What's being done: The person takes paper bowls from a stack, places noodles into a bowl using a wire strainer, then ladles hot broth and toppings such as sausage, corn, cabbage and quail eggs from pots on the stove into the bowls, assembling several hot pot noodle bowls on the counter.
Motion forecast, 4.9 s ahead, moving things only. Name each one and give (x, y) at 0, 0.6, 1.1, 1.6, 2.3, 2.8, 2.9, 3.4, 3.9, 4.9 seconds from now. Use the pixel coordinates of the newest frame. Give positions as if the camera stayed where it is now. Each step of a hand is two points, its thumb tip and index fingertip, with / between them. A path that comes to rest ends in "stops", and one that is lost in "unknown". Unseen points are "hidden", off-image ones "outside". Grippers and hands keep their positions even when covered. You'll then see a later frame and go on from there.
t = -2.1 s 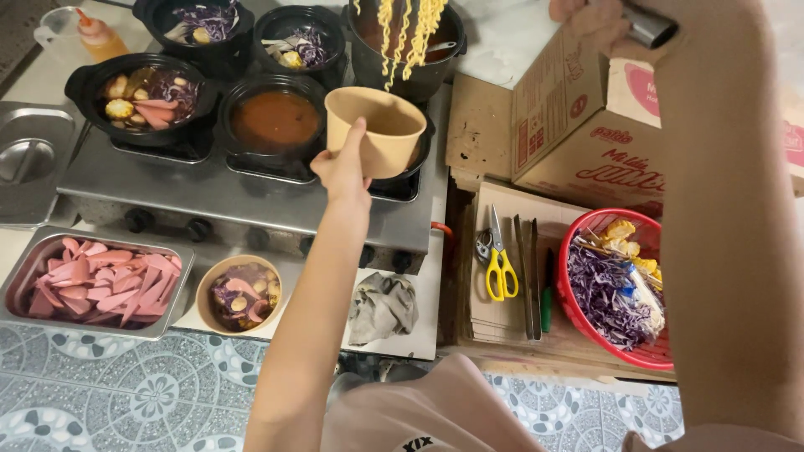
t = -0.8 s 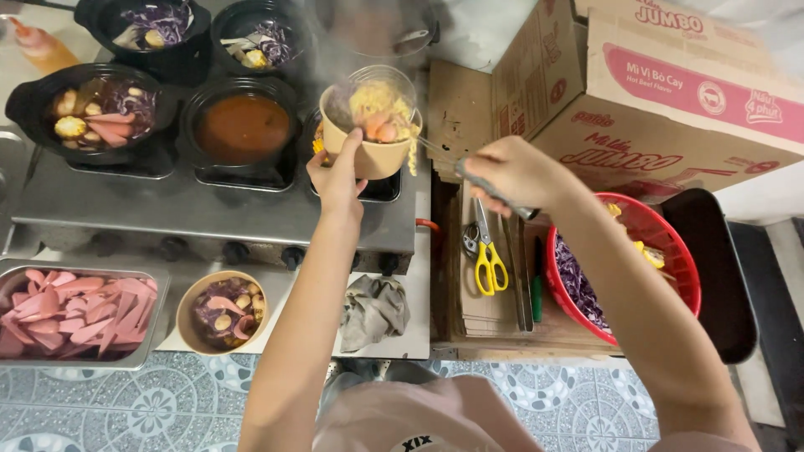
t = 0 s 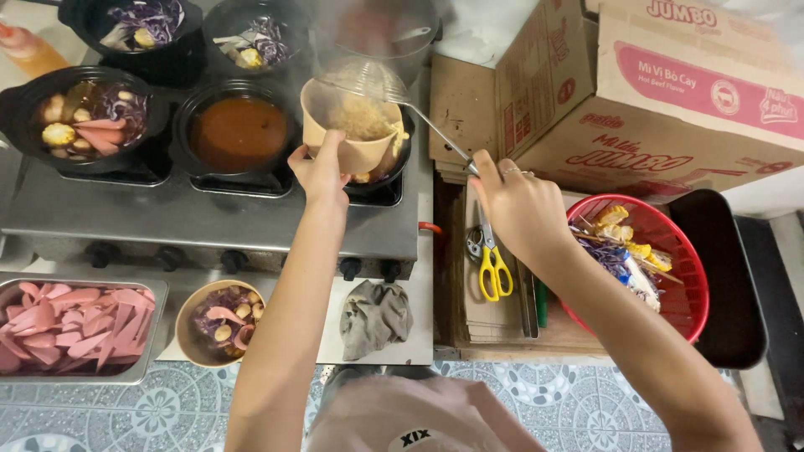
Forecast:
brown paper bowl: (350, 126) (332, 115) (319, 117) (345, 139) (343, 138) (282, 173) (279, 181) (271, 206) (281, 214) (294, 217)
wire strainer with long handle: (410, 105) (440, 148) (434, 157) (393, 114) (417, 85) (393, 136) (385, 141) (391, 148) (400, 132) (374, 167)
clump of yellow noodles: (359, 119) (343, 109) (328, 112) (354, 132) (353, 134) (296, 171) (294, 179) (284, 204) (292, 213) (305, 218)
scoop of corn, sausage and egg toppings: hidden (353, 162) (353, 162) (353, 162) (353, 162) (353, 162) (353, 162) (353, 162) (348, 158) (333, 147)
left hand: (341, 133)/(308, 143) (328, 133)/(293, 142) (326, 139)/(279, 143) (338, 158)/(307, 166) (328, 168)/(303, 172) (268, 224)/(245, 212) (265, 230)/(241, 219) (260, 253)/(234, 245) (269, 261)/(242, 253) (278, 261)/(255, 253)
right hand: (474, 183)/(484, 157) (475, 211)/(469, 222) (482, 217)/(469, 228) (455, 204)/(460, 183) (479, 185)/(484, 161) (427, 184)/(435, 167) (421, 187)/(427, 170) (447, 194)/(457, 182) (447, 147)/(471, 160) (417, 194)/(418, 208)

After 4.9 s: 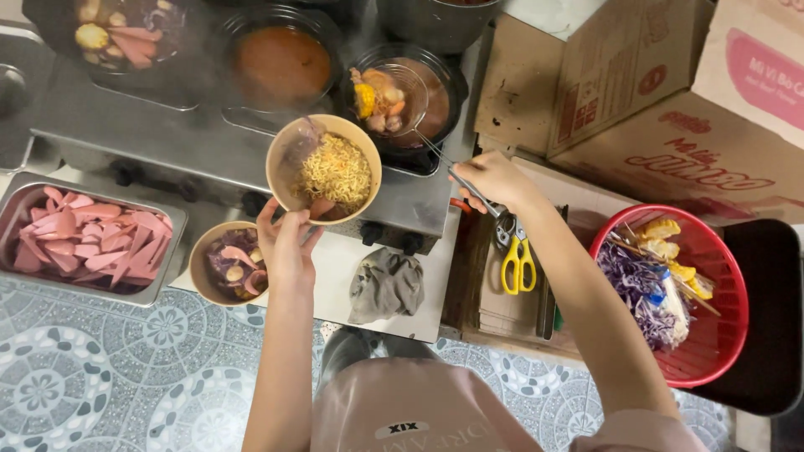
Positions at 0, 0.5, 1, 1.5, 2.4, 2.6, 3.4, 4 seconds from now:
brown paper bowl: (324, 169) (333, 167) (332, 149) (333, 135) (382, 100) (388, 100) (400, 106) (392, 114)
wire strainer with long handle: (417, 129) (433, 129) (449, 108) (452, 105) (452, 105) (455, 112) (469, 89) (499, 65)
clump of yellow noodles: (335, 172) (344, 171) (341, 152) (340, 139) hidden hidden hidden hidden
scoop of corn, sausage and egg toppings: (379, 100) (397, 96) (409, 68) (409, 64) (396, 75) (399, 83) (401, 102) (392, 112)
left hand: (302, 213)/(278, 199) (313, 209)/(287, 196) (312, 185)/(283, 177) (315, 168)/(279, 160) (372, 112)/(330, 109) (380, 116)/(337, 111) (374, 133)/(345, 126) (350, 145)/(342, 129)
right hand: (458, 168)/(456, 183) (485, 170)/(473, 184) (509, 157)/(492, 169) (514, 154)/(495, 167) (529, 165)/(527, 195) (521, 182)/(538, 217) (538, 209)/(556, 181) (544, 177)/(540, 165)

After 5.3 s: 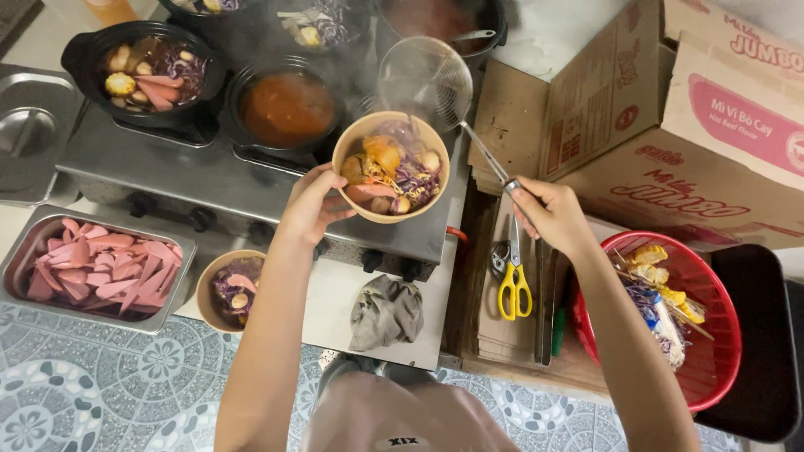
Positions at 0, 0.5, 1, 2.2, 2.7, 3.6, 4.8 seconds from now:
brown paper bowl: (391, 167) (391, 174) (391, 170) (359, 163) (329, 161) (301, 197) (325, 221)
wire strainer with long handle: (459, 119) (470, 121) (481, 121) (461, 102) (460, 106) (436, 158) (419, 160)
scoop of corn, sausage and egg toppings: (391, 166) (391, 173) (391, 169) (359, 161) (329, 158) (302, 196) (325, 221)
left hand: (340, 178)/(344, 164) (341, 180)/(345, 167) (338, 181)/(343, 167) (316, 188)/(313, 175) (292, 192)/(290, 179) (266, 236)/(265, 218) (288, 258)/(278, 241)
right hand: (517, 191)/(506, 192) (529, 201)/(516, 189) (525, 198)/(513, 195) (517, 202)/(514, 178) (505, 184)/(510, 168) (492, 202)/(503, 183) (473, 191)/(466, 201)

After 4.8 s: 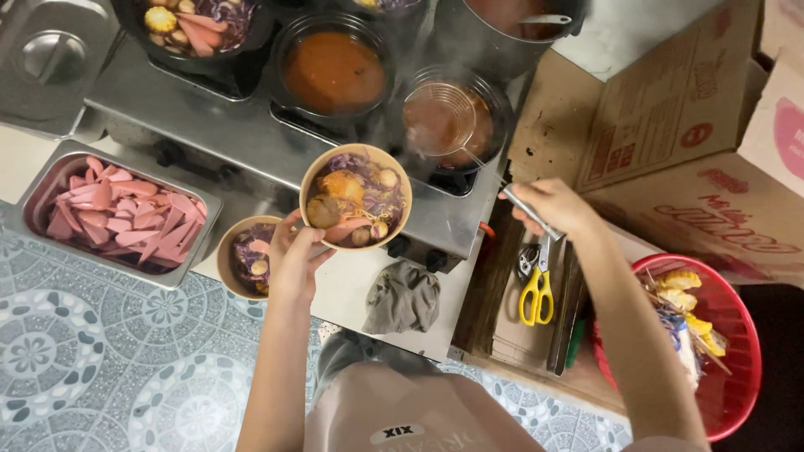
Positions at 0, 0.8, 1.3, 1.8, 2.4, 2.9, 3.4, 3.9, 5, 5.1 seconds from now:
brown paper bowl: (356, 197) (385, 180) (402, 175) (399, 175) (399, 173) (371, 190) (360, 207) (380, 205) (385, 199) (386, 197)
wire strainer with long handle: (462, 147) (507, 138) (452, 196) (472, 194) (563, 133) (493, 120) (460, 144) (468, 135) (475, 134) (479, 133)
scoop of corn, sausage and egg toppings: (356, 197) (384, 179) (397, 182) (395, 175) (396, 173) (370, 191) (358, 210) (379, 208) (383, 199) (385, 197)
left hand: (315, 231)/(304, 211) (353, 210)/(334, 193) (366, 205)/(347, 186) (362, 203)/(347, 185) (362, 201)/(348, 182) (334, 223)/(321, 202) (330, 246)/(314, 229) (357, 247)/(333, 233) (366, 237)/(339, 227) (368, 234)/(341, 224)
right hand: (515, 188)/(504, 198) (541, 218)/(525, 225) (502, 294)/(512, 269) (506, 292)/(516, 268) (556, 248)/(550, 232) (522, 195)/(532, 187) (500, 187)/(499, 206) (512, 181)/(499, 194) (520, 172)/(507, 185) (524, 172)/(510, 185)

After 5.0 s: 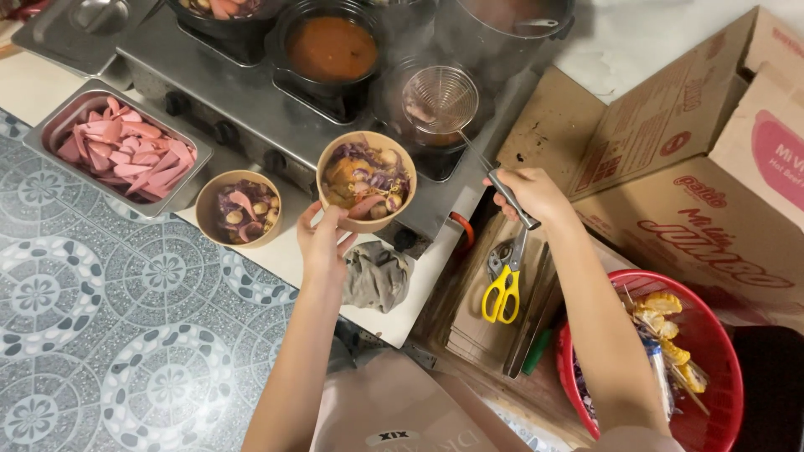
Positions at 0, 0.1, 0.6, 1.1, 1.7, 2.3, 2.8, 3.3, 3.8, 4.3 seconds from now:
brown paper bowl: (367, 181) (368, 179) (374, 158) (371, 151) (371, 155) (349, 173) (352, 171) (359, 163) (358, 171) (345, 227)
wire strainer with long handle: (460, 129) (462, 128) (429, 150) (450, 131) (491, 111) (475, 120) (451, 138) (452, 150) (392, 188) (370, 257)
scoop of corn, sausage and egg toppings: (364, 181) (366, 179) (373, 156) (369, 150) (370, 156) (346, 174) (350, 172) (358, 162) (355, 172) (344, 228)
left hand: (340, 211)/(321, 203) (343, 208)/(324, 201) (350, 186)/(330, 181) (343, 178)/(324, 171) (336, 181)/(326, 169) (311, 200)/(302, 184) (316, 196)/(309, 183) (325, 185)/(316, 174) (321, 196)/(313, 182) (311, 256)/(299, 242)
right hand: (499, 171)/(487, 184) (502, 171)/(490, 184) (490, 233)/(495, 212) (492, 230)/(496, 204) (510, 194)/(508, 196) (516, 164)/(528, 181) (487, 186)/(476, 199) (481, 237)/(475, 253) (423, 285)/(435, 263) (409, 328)/(415, 304)

